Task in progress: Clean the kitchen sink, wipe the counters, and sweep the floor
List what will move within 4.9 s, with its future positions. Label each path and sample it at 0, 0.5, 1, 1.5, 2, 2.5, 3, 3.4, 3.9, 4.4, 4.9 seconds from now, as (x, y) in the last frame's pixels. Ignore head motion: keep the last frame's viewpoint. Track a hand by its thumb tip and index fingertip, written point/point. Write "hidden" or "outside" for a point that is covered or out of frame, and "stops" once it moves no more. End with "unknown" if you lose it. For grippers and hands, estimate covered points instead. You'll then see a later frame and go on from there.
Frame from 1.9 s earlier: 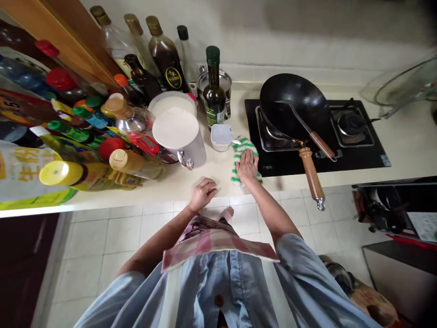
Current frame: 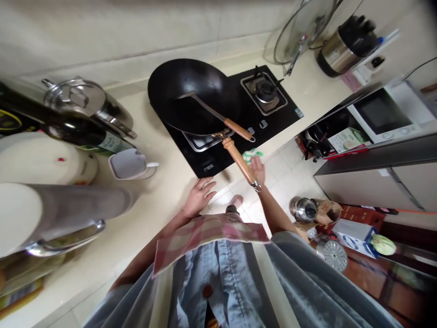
green and white striped cloth: (251, 157) (272, 160) (305, 146) (272, 122) (312, 106) (287, 87) (287, 86) (314, 80) (320, 79) (309, 63) (306, 59)
left hand: (214, 190)/(217, 184) (271, 164)/(262, 159) (291, 146)/(281, 142) (280, 125)/(275, 129) (283, 119)/(281, 122) (307, 108)/(307, 108) (309, 105)/(307, 108) (308, 106)/(309, 105) (300, 112)/(300, 104) stops
right hand: (252, 163)/(250, 157) (277, 154)/(270, 157) (315, 137)/(302, 140) (268, 134)/(266, 134) (325, 98)/(314, 105) (287, 98)/(281, 93) (289, 98)/(282, 95) (310, 85)/(307, 84) (316, 82)/(312, 83) (302, 65)/(301, 62) (303, 64)/(299, 61)

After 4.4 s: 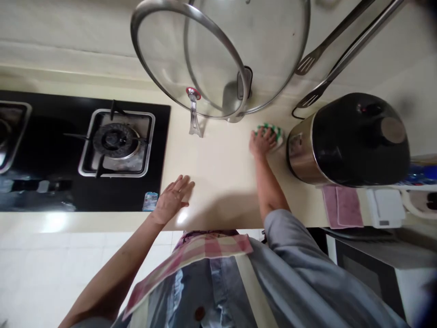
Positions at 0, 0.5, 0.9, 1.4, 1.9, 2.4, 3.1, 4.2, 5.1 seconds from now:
green and white striped cloth: (270, 136) (267, 127) (275, 115) (276, 172) (283, 185) (238, 193) (222, 187) (285, 203) (339, 217)
left hand: (184, 199)/(193, 184) (184, 200)/(194, 184) (183, 200)/(193, 184) (185, 197)/(193, 183) (186, 195)/(193, 180) (183, 209)/(183, 197) (130, 231)/(133, 223) (268, 220)/(266, 214) (315, 200)/(322, 190)
right hand: (254, 134)/(262, 129) (256, 132)/(258, 125) (267, 116)/(270, 113) (264, 177)/(269, 169) (270, 192)/(272, 183) (230, 208)/(229, 197) (218, 202)/(213, 194) (279, 215)/(275, 206) (353, 219)/(343, 206)

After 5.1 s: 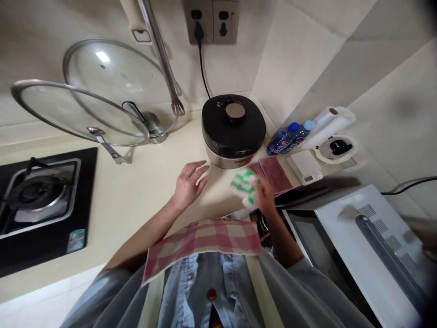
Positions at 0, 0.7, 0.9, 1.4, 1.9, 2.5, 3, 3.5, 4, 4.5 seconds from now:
green and white striped cloth: (244, 185) (246, 101) (242, 98) (233, 135) (210, 101) (214, 123) (264, 103) (246, 106) (235, 187) (233, 195)
left hand: (209, 177)/(211, 167) (228, 151)/(233, 147) (228, 150)/(233, 147) (223, 156)/(228, 151) (222, 156)/(227, 151) (223, 155)/(227, 152) (223, 154)/(226, 150) (224, 154)/(225, 150) (226, 166)/(228, 162) (260, 196)/(273, 188)
right hand: (251, 182)/(246, 175) (247, 104)/(243, 101) (241, 96)/(239, 96) (227, 147)/(221, 143) (202, 103)/(203, 101) (212, 137)/(205, 135) (261, 95)/(257, 95) (247, 106)/(245, 106) (228, 197)/(228, 189) (224, 204)/(220, 200)

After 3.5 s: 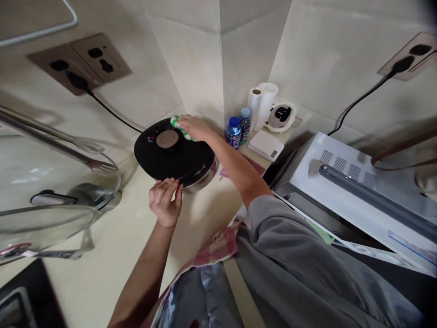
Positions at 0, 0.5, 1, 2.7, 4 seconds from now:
green and white striped cloth: (180, 126) (217, 201) (221, 210) (217, 150) (253, 156)
pink folded towel: (251, 166) (251, 166) (242, 169) (196, 224) hidden
left hand: (182, 186)/(179, 183) (189, 197)/(189, 192) (244, 195)/(250, 182) (176, 230)/(179, 231) unknown
right hand: (180, 126)/(179, 126) (217, 215)/(213, 208) (216, 224)/(211, 223) (216, 161)/(213, 158) (250, 166)/(248, 162)

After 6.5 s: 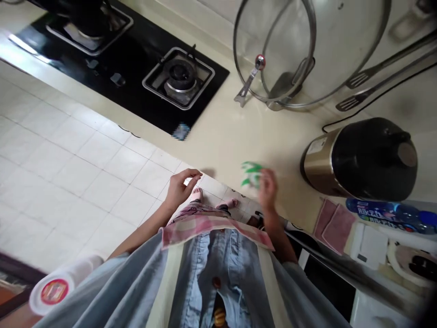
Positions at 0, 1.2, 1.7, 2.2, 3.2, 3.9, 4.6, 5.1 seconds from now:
green and white striped cloth: hidden (163, 142) (94, 97) (48, 85) (64, 65) (26, 66) outside outside
left hand: (201, 177)/(203, 177) (143, 174)/(151, 174) (59, 170)/(67, 167) (13, 153)/(29, 153) (5, 101)/(23, 107) outside outside outside

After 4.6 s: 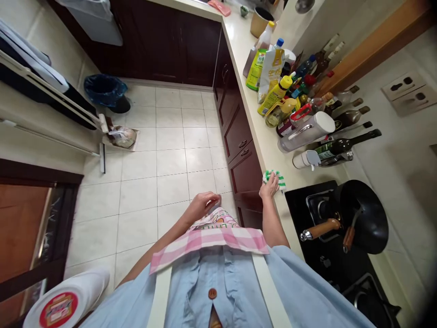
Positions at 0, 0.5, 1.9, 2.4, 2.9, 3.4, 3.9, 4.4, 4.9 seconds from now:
green and white striped cloth: (274, 179) (257, 131) (155, 36) (169, 8) hidden hidden hidden hidden hidden
broom with cream handle: (55, 98) (55, 98) (55, 98) (55, 98) (55, 98) (55, 98) (55, 98) (68, 104) hidden
left hand: (217, 200)/(219, 203) (205, 151)/(207, 156) (143, 28)/(141, 39) (140, 40)/(140, 51) (125, 22)/(130, 34) (113, 46)/(115, 52) outside (9, 62)/(14, 69) (16, 71)/(19, 78)
right hand: (265, 182)/(272, 173) (252, 137)/(251, 128) (170, 31)/(173, 43) outside/(168, 6) unknown

